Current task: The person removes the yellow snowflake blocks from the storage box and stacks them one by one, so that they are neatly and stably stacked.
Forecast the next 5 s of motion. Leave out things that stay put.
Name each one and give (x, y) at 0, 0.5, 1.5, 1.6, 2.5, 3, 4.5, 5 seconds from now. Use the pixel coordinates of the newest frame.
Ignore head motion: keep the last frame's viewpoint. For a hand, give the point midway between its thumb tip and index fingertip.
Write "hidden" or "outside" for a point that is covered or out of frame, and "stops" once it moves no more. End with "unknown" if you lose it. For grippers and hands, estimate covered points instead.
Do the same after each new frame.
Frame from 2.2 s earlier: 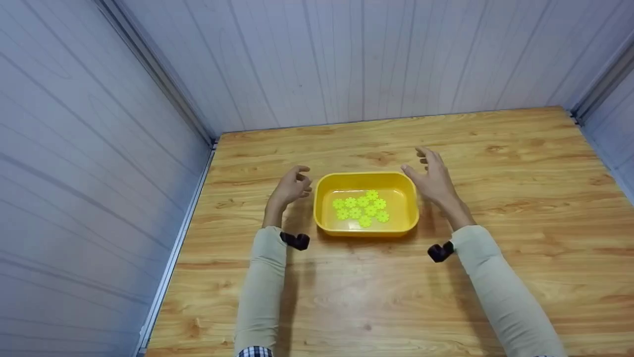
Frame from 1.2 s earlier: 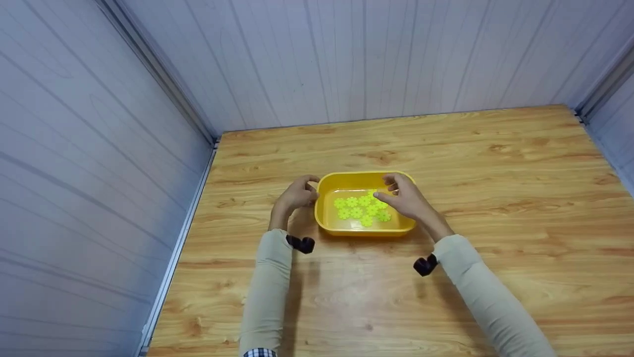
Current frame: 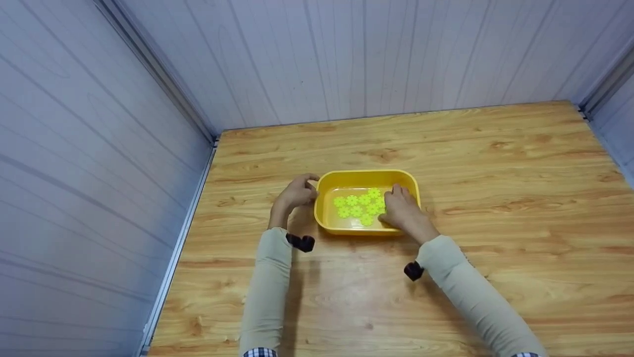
yellow snowflake block: hidden hidden (374, 187) (377, 183) (403, 167) (416, 167) (435, 183) (436, 183)
right hand: (380, 209) (378, 209) (376, 182) (379, 178) (406, 162) (419, 162) (437, 178) (438, 179)

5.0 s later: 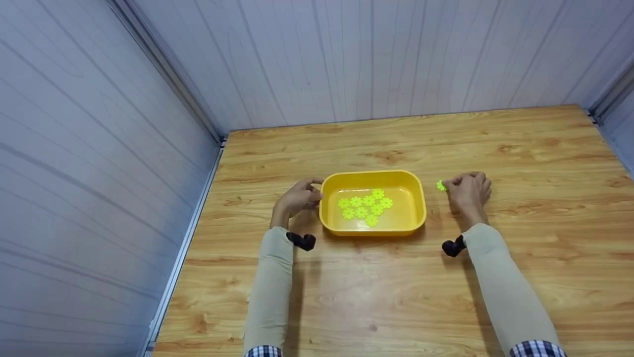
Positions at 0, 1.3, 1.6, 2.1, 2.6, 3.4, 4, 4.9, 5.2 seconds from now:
right hand: (444, 182) (422, 161) (409, 160) (389, 169) (379, 179) (378, 196) (383, 201) (382, 201) (378, 198)

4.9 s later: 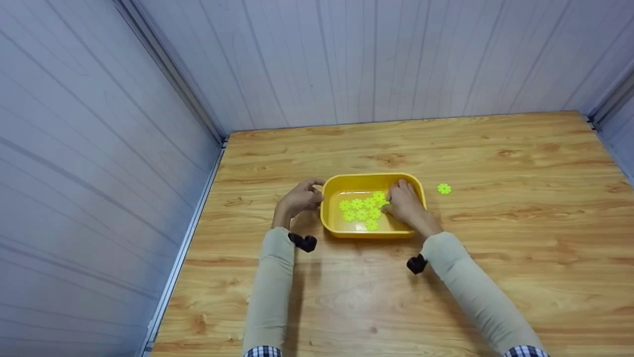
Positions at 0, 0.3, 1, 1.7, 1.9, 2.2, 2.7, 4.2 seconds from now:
yellow snowflake block: (384, 203) (381, 204) (377, 194) (391, 177) (397, 175) (407, 173) (423, 172) (443, 187)
right hand: (383, 204) (379, 200) (378, 190) (394, 173) (401, 170) (411, 168) (426, 168) (447, 184)

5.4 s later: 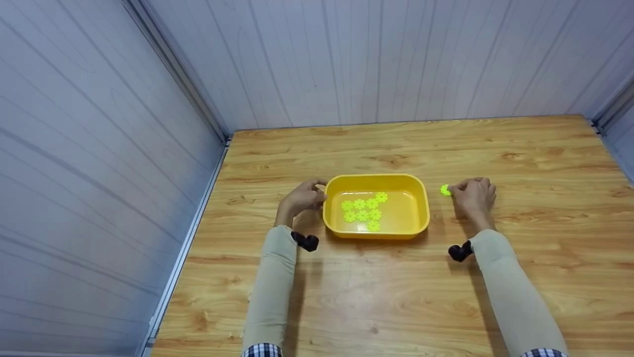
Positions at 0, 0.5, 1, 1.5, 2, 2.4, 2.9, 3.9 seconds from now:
right hand: (449, 187) (456, 175) (443, 164) (424, 160) (402, 168) (390, 177) (378, 194) (370, 219)

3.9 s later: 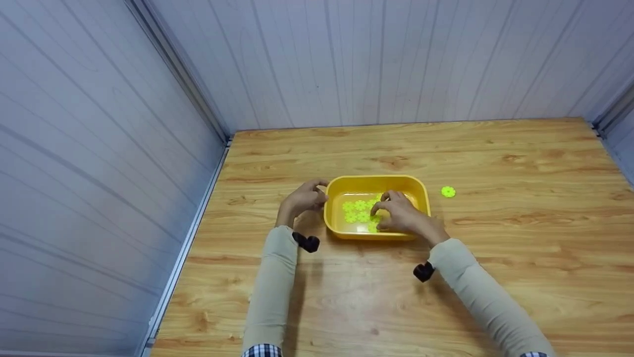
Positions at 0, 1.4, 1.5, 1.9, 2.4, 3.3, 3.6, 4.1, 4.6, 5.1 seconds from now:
yellow snowflake block: (373, 227) (371, 223) (370, 221) (370, 214) (375, 205) (395, 185) (404, 180) (422, 177) (437, 178) (446, 187)
right hand: (371, 221) (370, 218) (370, 216) (371, 210) (377, 201) (398, 180) (408, 176) (425, 173) (440, 176) (450, 184)

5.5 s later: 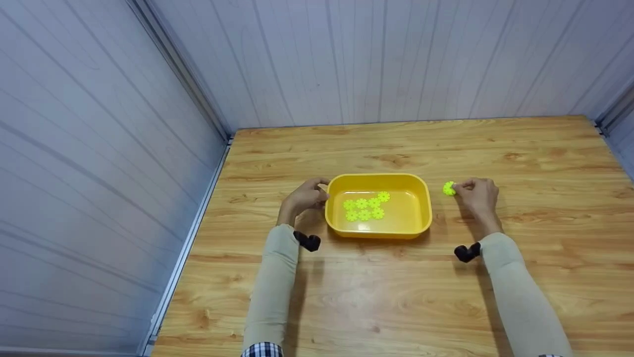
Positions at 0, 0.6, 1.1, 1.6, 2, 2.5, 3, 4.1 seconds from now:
right hand: (454, 185) (453, 185) (458, 179) (455, 169) (441, 166) (422, 166) (406, 170) (380, 192)

